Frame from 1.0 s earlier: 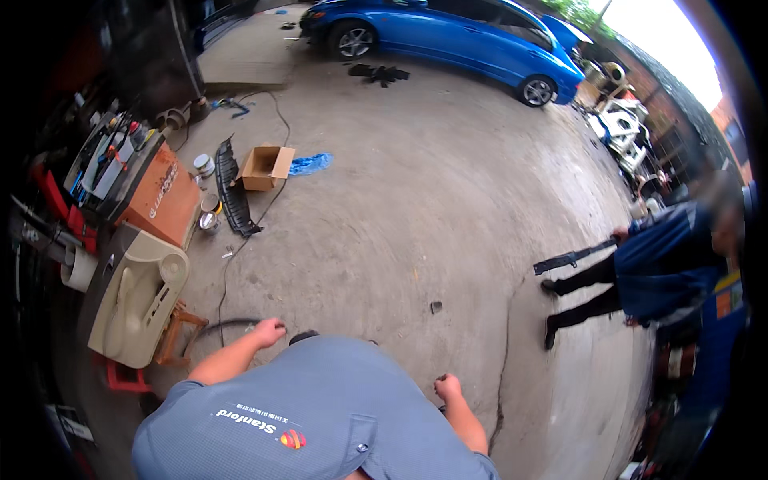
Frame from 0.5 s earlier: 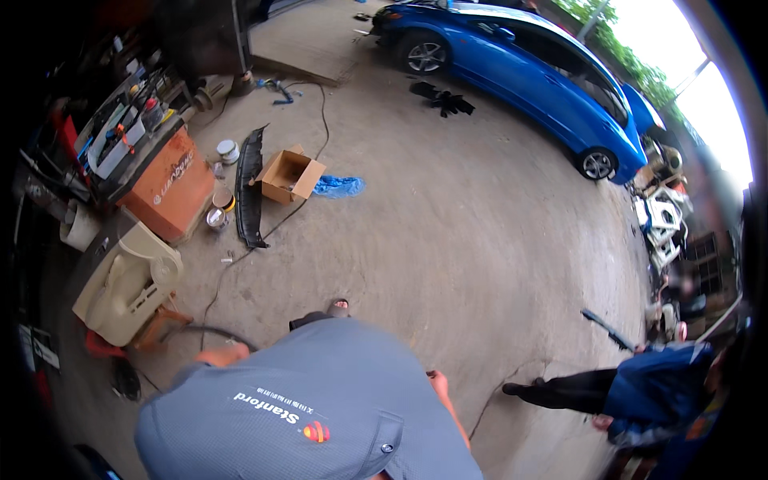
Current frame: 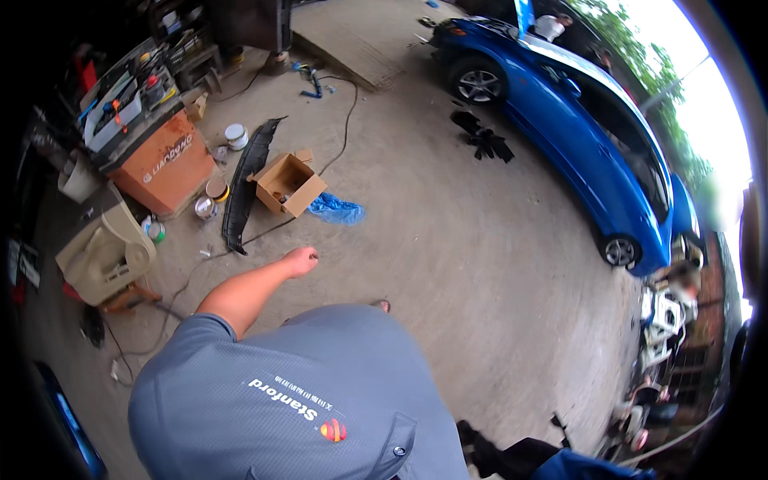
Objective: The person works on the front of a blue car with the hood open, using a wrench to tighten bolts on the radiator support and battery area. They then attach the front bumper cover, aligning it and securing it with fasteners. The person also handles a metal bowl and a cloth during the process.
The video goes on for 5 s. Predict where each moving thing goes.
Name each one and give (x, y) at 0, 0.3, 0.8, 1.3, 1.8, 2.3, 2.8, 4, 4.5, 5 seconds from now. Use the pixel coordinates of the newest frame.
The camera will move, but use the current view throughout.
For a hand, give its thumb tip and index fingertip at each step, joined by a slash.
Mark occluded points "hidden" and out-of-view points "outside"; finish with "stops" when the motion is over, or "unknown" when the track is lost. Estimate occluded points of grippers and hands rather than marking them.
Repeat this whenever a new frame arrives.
small dark metal bolt: hidden hidden (479, 238) (499, 240) (499, 124) (480, 117) hidden (467, 27) (466, 32) (463, 36)
left hand: (311, 265)/(311, 261) (305, 301)/(301, 302) (350, 197)/(345, 200) (394, 132)/(390, 134) (366, 114)/(362, 117) (383, 58)/(378, 61) (387, 49)/(384, 53) (388, 3)/(385, 5) outside outside
right hand: (416, 403)/(417, 402) (490, 332)/(486, 335) (484, 243)/(480, 241) (498, 236)/(496, 240) (499, 125)/(497, 126) (477, 115)/(476, 117) (460, 49)/(461, 51) (465, 26)/(465, 27) (464, 31)/(464, 33) (462, 35)/(462, 37)

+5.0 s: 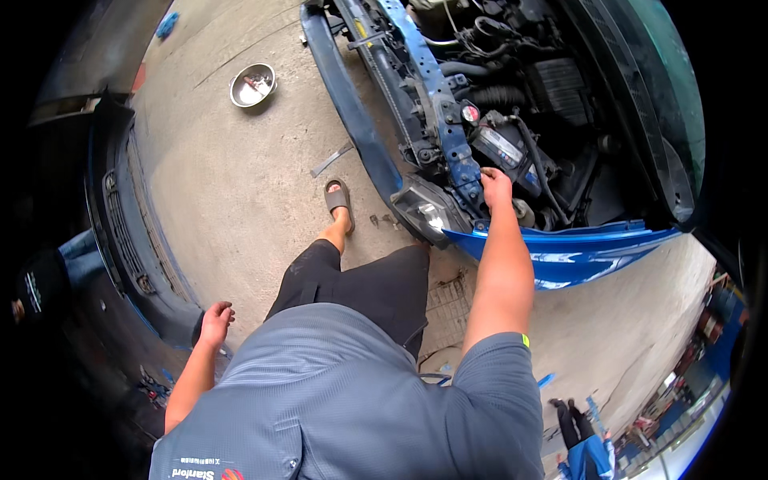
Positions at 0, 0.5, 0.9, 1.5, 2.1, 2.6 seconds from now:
small dark metal bolt: (485, 173) (474, 170) (471, 170) (472, 172) (468, 165) (469, 163)
left hand: (231, 310)/(233, 306) (386, 226)/(392, 213) (460, 172)/(468, 163) (459, 166)/(467, 167) (459, 159)/(461, 162) (460, 154)/(463, 158)

